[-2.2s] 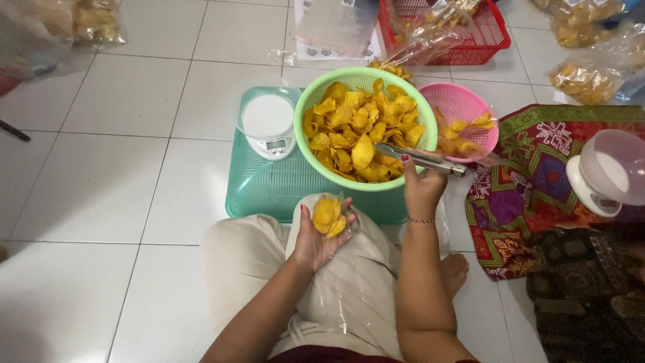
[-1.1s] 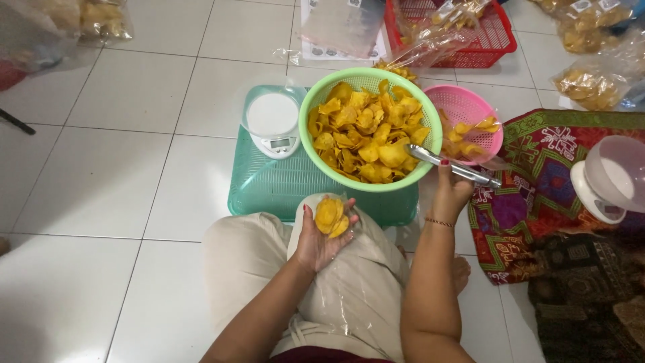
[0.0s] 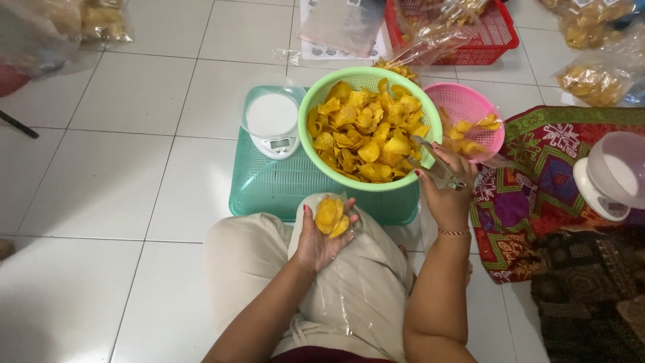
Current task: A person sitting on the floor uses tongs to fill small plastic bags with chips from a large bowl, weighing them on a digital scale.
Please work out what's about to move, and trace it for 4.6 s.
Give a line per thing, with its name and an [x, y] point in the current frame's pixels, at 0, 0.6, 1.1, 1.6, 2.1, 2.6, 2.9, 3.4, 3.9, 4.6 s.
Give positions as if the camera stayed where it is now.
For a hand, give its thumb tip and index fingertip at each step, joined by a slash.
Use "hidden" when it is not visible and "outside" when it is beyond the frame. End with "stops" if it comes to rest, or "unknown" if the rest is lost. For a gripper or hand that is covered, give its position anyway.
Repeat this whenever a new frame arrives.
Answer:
metal tongs: [439, 165] [426, 168] [430, 168] [468, 196] [426, 256] [336, 224] [325, 223] [341, 229] [371, 237] [326, 262]
small clear bag with chips: [332, 219] [333, 219] [333, 219] [282, 181] [281, 173] [284, 170] [283, 169] [278, 168] [270, 172] [264, 208]
large yellow chip: [396, 147] [391, 144] [395, 153] [386, 158] [327, 216] [287, 175] [279, 171] hidden hidden hidden
left hand: [303, 203]/[342, 196] [304, 203]/[342, 196] [305, 203]/[343, 197] [252, 171]/[284, 161] [246, 162]/[273, 156] [255, 157]/[281, 149] [258, 153]/[286, 145] [259, 160]/[253, 153] [248, 163]/[263, 158] [249, 189]/[267, 189]
right hand: [414, 169]/[432, 151] [406, 165]/[420, 154] [412, 162]/[428, 156] [451, 205]/[468, 183] [398, 263]/[423, 254] [327, 229]/[330, 229] [319, 229]/[322, 231] [327, 233]/[336, 224] [345, 243]/[362, 225] [306, 275]/[306, 244]

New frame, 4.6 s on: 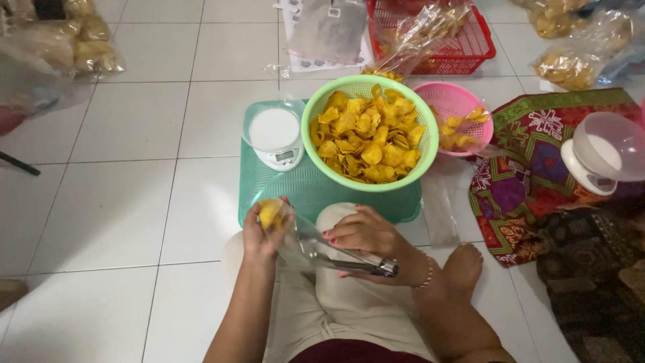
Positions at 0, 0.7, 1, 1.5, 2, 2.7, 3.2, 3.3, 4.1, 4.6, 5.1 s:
metal tongs: [351, 260] [312, 137] [322, 171] [323, 172] [450, 131] [519, 119] [490, 138] [509, 139] [465, 200] [479, 210] [476, 223]
small clear bag with chips: [276, 219] [264, 109] [279, 132] [279, 132] [364, 105] [489, 99] [459, 129] [470, 130] stops
empty clear plastic bag: hidden hidden hidden hidden hidden hidden hidden hidden [444, 193] [447, 198] [449, 223]
left hand: [257, 203]/[274, 201] [279, 218]/[297, 215] [281, 220]/[300, 220] [288, 225]/[306, 225] [296, 239]/[314, 235] [305, 232]/[321, 230] [300, 223]/[316, 221] [297, 222]/[313, 218] [296, 227]/[309, 222] [366, 207]/[387, 213] [440, 221]/[433, 201]
right hand: [333, 274]/[329, 246] [291, 142]/[301, 129] [308, 181]/[313, 164] [313, 180]/[317, 163] [425, 132]/[443, 119] [507, 116]/[521, 109] [481, 146]/[488, 135] [498, 137]/[507, 134] [453, 210]/[466, 211] [470, 208]/[469, 209] [464, 237]/[463, 239]

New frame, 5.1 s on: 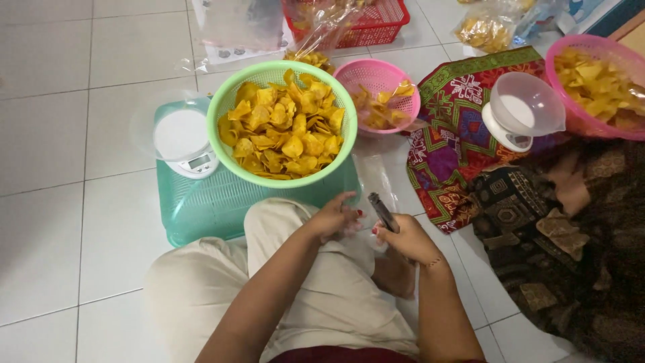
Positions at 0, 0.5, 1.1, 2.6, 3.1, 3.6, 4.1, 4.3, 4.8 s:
metal tongs: [385, 215] hidden hidden [416, 172] [430, 172] [388, 184] [368, 188] [357, 191] [358, 192]
empty clear plastic bag: [365, 217] [355, 214] [355, 217] [374, 182] [376, 193] [333, 155] [310, 140] [311, 146] [301, 149]
left hand: [357, 214]/[353, 193] [353, 215]/[354, 200] [353, 215]/[355, 199] [351, 209]/[360, 202] [358, 223]/[362, 218] [332, 190]/[339, 184] [341, 201]/[340, 206] [336, 195]/[335, 207] [337, 195]/[339, 196]
right hand: [375, 232]/[376, 233] outside/[449, 355] [362, 290]/[353, 308] [393, 173]/[399, 171] [408, 165]/[409, 161] [367, 187]/[368, 175] [349, 196]/[348, 191] [346, 205]/[343, 195] [352, 206]/[347, 201]

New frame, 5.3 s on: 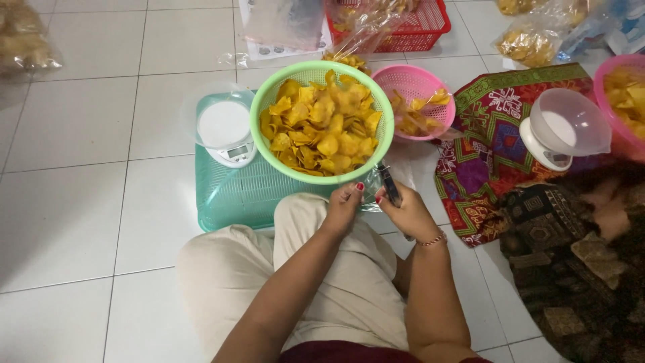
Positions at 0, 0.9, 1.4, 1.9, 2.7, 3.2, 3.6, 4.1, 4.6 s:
metal tongs: [392, 192] [396, 186] [398, 186] [405, 178] [406, 186] [408, 191] [407, 197] [404, 197] [406, 208]
empty clear plastic bag: [353, 146] [347, 151] [340, 158] [337, 161] [333, 178] [333, 175] [332, 175] [332, 175] [339, 170]
left hand: [364, 184]/[365, 200] [375, 193]/[373, 201] [353, 181]/[368, 175] [361, 184]/[372, 175] [365, 191]/[372, 176] [359, 186]/[364, 171] [365, 189]/[373, 175] [363, 190]/[373, 174] [372, 196]/[378, 176]
right hand: [381, 203]/[378, 198] [381, 193]/[380, 189] [382, 192]/[383, 189] [387, 185]/[400, 183] [389, 177]/[402, 180] [399, 177]/[400, 181] [391, 193]/[385, 187] [388, 193]/[380, 184] [402, 205]/[386, 196]

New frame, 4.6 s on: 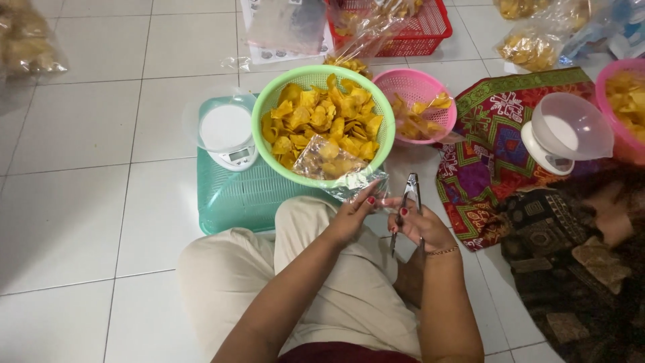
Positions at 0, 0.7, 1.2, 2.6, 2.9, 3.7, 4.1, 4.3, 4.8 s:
metal tongs: [408, 212] [403, 215] [398, 220] [357, 252] [385, 213] [368, 149] [371, 139] [382, 148] [390, 150]
empty clear plastic bag: [341, 173] [336, 181] [341, 191] [296, 209] [283, 213] [291, 212] stops
left hand: [373, 200]/[379, 180] [367, 190]/[379, 178] [357, 191]/[366, 173] [251, 191]/[270, 165] [225, 192]/[251, 175] [273, 209]/[298, 194] stops
right hand: [404, 209]/[387, 200] [406, 210]/[377, 193] [404, 215]/[373, 190] [364, 224]/[326, 222] [401, 196]/[370, 190] [351, 155]/[382, 133] [357, 146]/[381, 128] [361, 155]/[380, 139] [374, 152]/[399, 137]

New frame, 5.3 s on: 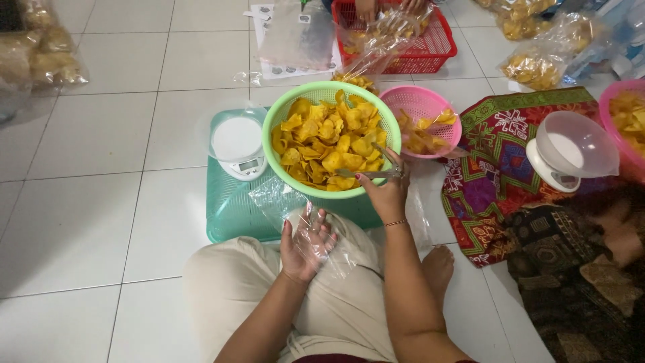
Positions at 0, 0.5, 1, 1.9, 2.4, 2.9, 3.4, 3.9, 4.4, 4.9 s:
metal tongs: [377, 167] [377, 167] [393, 168] [409, 168] [396, 169] [398, 169] [392, 168] stops
right hand: [356, 170]/[386, 144] [355, 173]/[387, 147] [365, 167]/[390, 157] [391, 162]/[407, 158] [374, 169]/[390, 163] [379, 166]/[395, 160] [371, 170]/[391, 161] [366, 172]/[382, 168] [373, 170]/[386, 166] [372, 170]/[385, 166]

